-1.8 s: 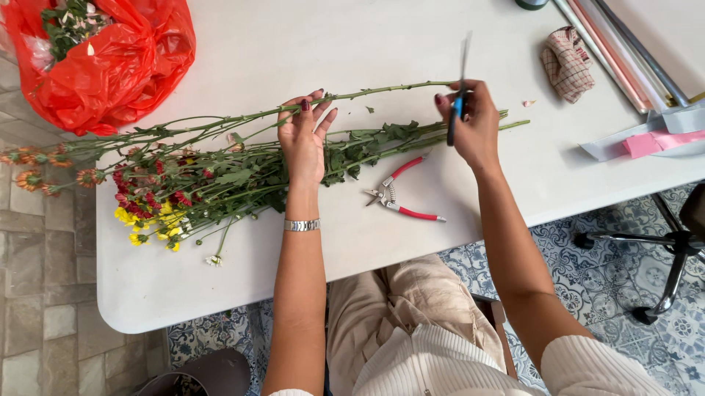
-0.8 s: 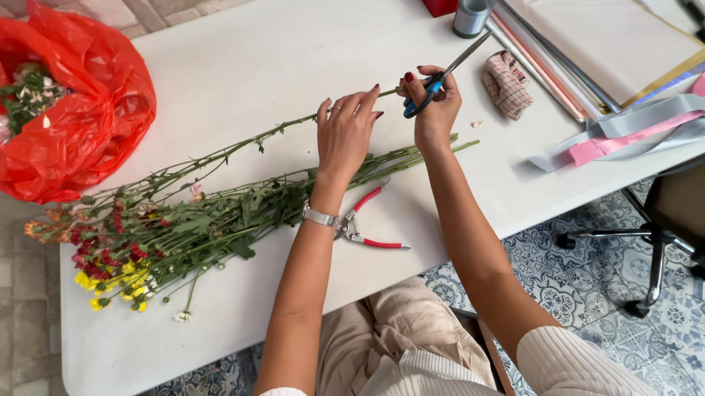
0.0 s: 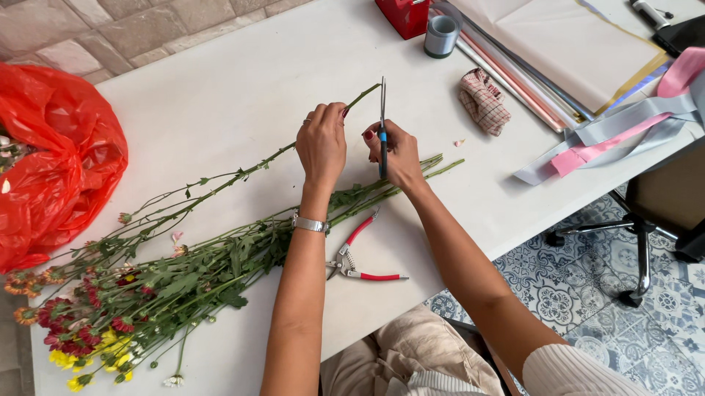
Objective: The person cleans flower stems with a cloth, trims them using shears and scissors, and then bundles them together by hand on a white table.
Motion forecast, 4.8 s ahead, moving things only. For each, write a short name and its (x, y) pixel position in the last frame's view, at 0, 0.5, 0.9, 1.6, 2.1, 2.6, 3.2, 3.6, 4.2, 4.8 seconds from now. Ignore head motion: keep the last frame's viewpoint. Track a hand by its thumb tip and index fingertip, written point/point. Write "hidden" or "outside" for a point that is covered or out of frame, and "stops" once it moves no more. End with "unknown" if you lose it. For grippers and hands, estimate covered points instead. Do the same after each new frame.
left hand: (339, 114)/(344, 111) (340, 115)/(345, 113) (342, 117)/(345, 116) (343, 121)/(348, 121) (341, 121)/(347, 120) (343, 124)/(349, 124) stops
right hand: (363, 130)/(364, 137) (361, 129)/(363, 143) (360, 127)/(362, 143) (363, 123)/(362, 144) (364, 124)/(360, 142) (364, 123)/(360, 144) (367, 120)/(362, 144) (365, 122)/(362, 146) (360, 125)/(363, 151) (358, 125)/(363, 153)

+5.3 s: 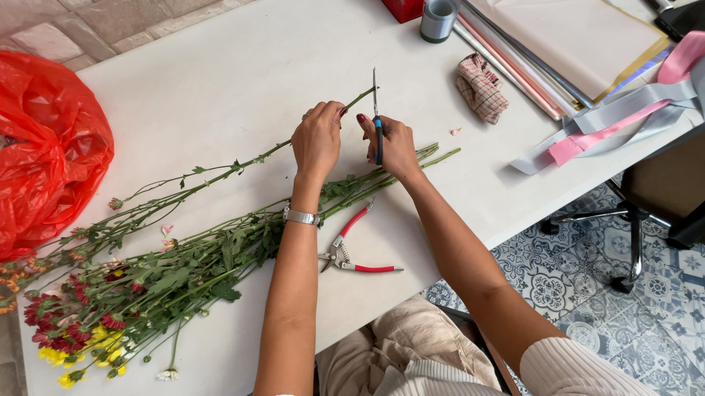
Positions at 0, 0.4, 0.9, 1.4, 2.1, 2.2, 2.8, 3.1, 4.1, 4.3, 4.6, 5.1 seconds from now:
blue-handled scissors: (377, 120) (376, 120) (377, 120) (377, 122) (372, 127) (371, 127) (446, 92) (431, 91) stops
red-handled pruning shears: (349, 250) (349, 250) (349, 250) (349, 250) (349, 250) (349, 250) (349, 250) (349, 250) (403, 168) (383, 107) (365, 107) (363, 108)
orange flower stem: (199, 186) (200, 186) (199, 188) (198, 188) (198, 187) (199, 187) (198, 188) (199, 189) (184, 189) stops
left hand: (337, 112)/(344, 115) (337, 112)/(343, 116) (337, 113)/(345, 116) (336, 114)/(344, 118) (335, 112)/(341, 115) (336, 111)/(343, 115) (329, 114)/(338, 115) (328, 117)/(338, 119) (323, 109)/(332, 106) (318, 101)/(327, 97) (319, 101)/(327, 98) (321, 103)/(331, 102)
right hand: (358, 115)/(363, 143) (358, 115)/(364, 143) (359, 115)/(364, 144) (358, 117)/(364, 145) (353, 120)/(359, 146) (351, 121)/(357, 146) (422, 110)/(465, 89) (429, 105)/(455, 93) (395, 214)/(391, 168) (384, 121)/(378, 99) (360, 115)/(359, 99) (357, 116)/(355, 107)

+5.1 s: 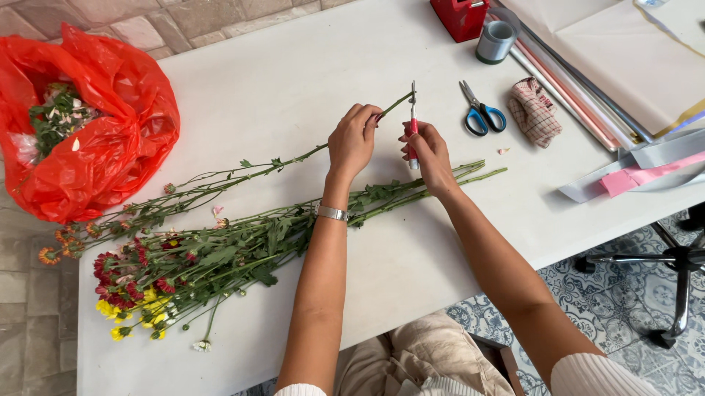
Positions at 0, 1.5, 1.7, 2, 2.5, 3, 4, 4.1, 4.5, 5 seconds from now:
red-handled pruning shears: (413, 126) (446, 93) (452, 95) (401, 171) (403, 176) (443, 163) (447, 181) (445, 180) (449, 176) (420, 195)
orange flower stem: (230, 183) (272, 162) stops
leafy dark red flower stem: (275, 229) (275, 229) (275, 229) (275, 229) (284, 257) (266, 263) (292, 259) (300, 259) (286, 247) (290, 251)
left hand: (373, 118)/(383, 118) (271, 188)/(270, 170) (293, 202)/(288, 191) (306, 222)/(300, 212) (312, 235)/(299, 223) (273, 221)/(285, 219) (258, 251)/(179, 281) (269, 261)/(222, 266) (285, 210)/(277, 189) (309, 206)/(318, 196)
right hand: (407, 134)/(405, 125) (454, 81)/(434, 89) (456, 91)/(448, 88) (412, 184)/(387, 169) (407, 189)/(386, 174) (482, 173)/(409, 165) (436, 222)/(433, 162) (435, 217)/(435, 161) (443, 209)/(437, 155) (410, 228)/(416, 168)

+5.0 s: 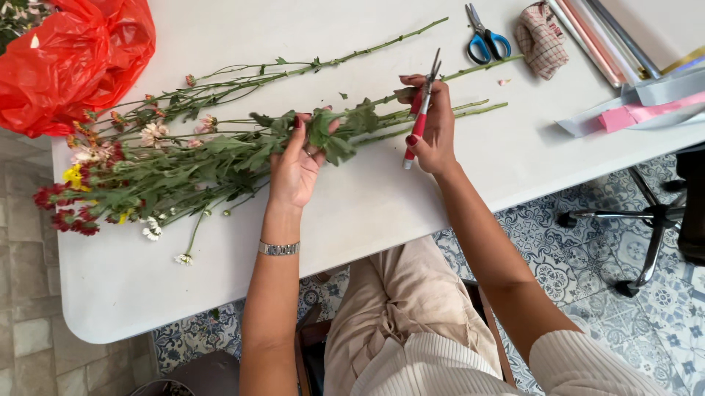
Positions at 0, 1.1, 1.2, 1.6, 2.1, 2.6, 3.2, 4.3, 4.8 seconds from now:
red-handled pruning shears: (422, 110) (437, 113) (437, 112) (434, 119) (442, 114) (444, 113) (454, 118) (477, 107) (469, 105)
leafy dark red flower stem: (281, 137) (258, 140) (255, 141) (239, 147) (244, 146) (243, 141) (236, 144) (242, 134) (234, 138)
left hand: (303, 123)/(312, 114) (278, 127)/(284, 123) (279, 127)/(285, 125) (283, 128)/(288, 128) (283, 124)/(290, 124) (274, 124)/(281, 123) (269, 124)/(272, 122) (255, 122)/(265, 119) (252, 125)/(261, 120)
right hand: (409, 142)/(420, 82) (416, 145)/(454, 97) (418, 144)/(453, 99) (422, 148)/(445, 112) (431, 140)/(454, 112) (424, 145)/(464, 105) (443, 143)/(461, 114) (442, 135)/(496, 100) (453, 133)/(488, 101)

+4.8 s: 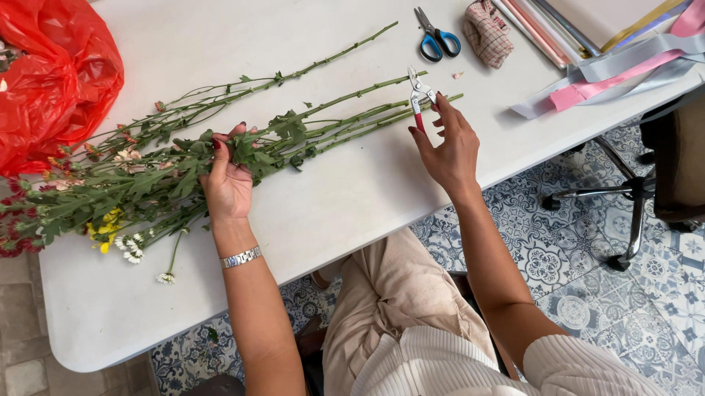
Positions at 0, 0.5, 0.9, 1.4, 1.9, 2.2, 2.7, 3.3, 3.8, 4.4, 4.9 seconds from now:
red-handled pruning shears: (423, 101) (439, 109) (437, 103) (430, 93) (423, 100) (419, 97) (438, 99) (456, 97) (459, 93) (445, 96) (394, 101)
leafy dark red flower stem: (201, 157) (209, 156) (216, 153) (213, 153) (209, 155) (207, 155) (206, 154) (198, 47) (244, 70) stops
left hand: (217, 143)/(226, 138) (218, 144)/(228, 139) (221, 143)/(231, 139) (223, 142)/(232, 137) (226, 141)/(236, 137) (226, 140)/(236, 137) (223, 137)/(232, 134) (221, 28)/(229, 28) (263, 47)/(271, 58) (279, 106)/(267, 82) (277, 158)/(270, 145)
right hand: (413, 130)/(440, 96) (434, 119)/(433, 96) (435, 113)/(431, 88) (428, 102)/(426, 78) (423, 106)/(422, 83) (417, 104)/(419, 87) (438, 99)/(429, 85) (469, 101)/(461, 80) (468, 101)/(458, 78) (452, 102)/(449, 77) (397, 115)/(388, 80)

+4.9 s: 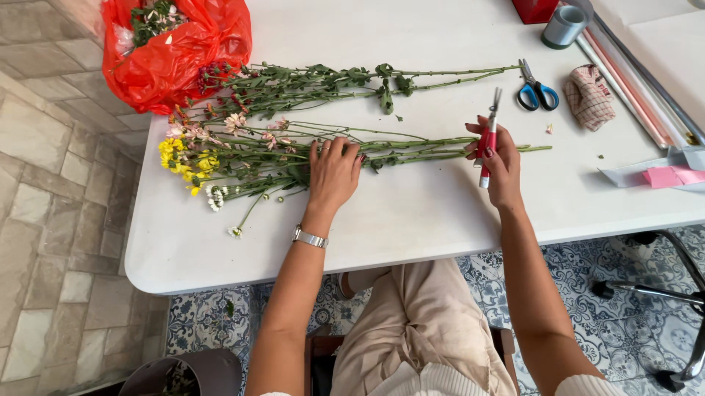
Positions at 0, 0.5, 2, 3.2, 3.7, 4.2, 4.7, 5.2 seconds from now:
red-handled pruning shears: (489, 136) (428, 134) (458, 166) (455, 165) (456, 167) (456, 168) (479, 171) (520, 176)
pale pink flower stem: (325, 140) (325, 140) (308, 131) (300, 142) (299, 144) (305, 146) (318, 148) (321, 150)
left hand: (358, 161)/(356, 147) (363, 173)/(352, 161) (312, 144)/(308, 138) (316, 154)/(308, 136) (317, 153)/(310, 139) (315, 154)/(312, 147) (309, 150)/(307, 145) (305, 152)/(303, 148)
right hand: (490, 149)/(487, 116) (415, 142)/(434, 138) (441, 193)/(453, 141) (437, 191)/(453, 142) (436, 195)/(454, 144) (432, 200)/(458, 147) (444, 203)/(478, 151) (493, 198)/(524, 154)

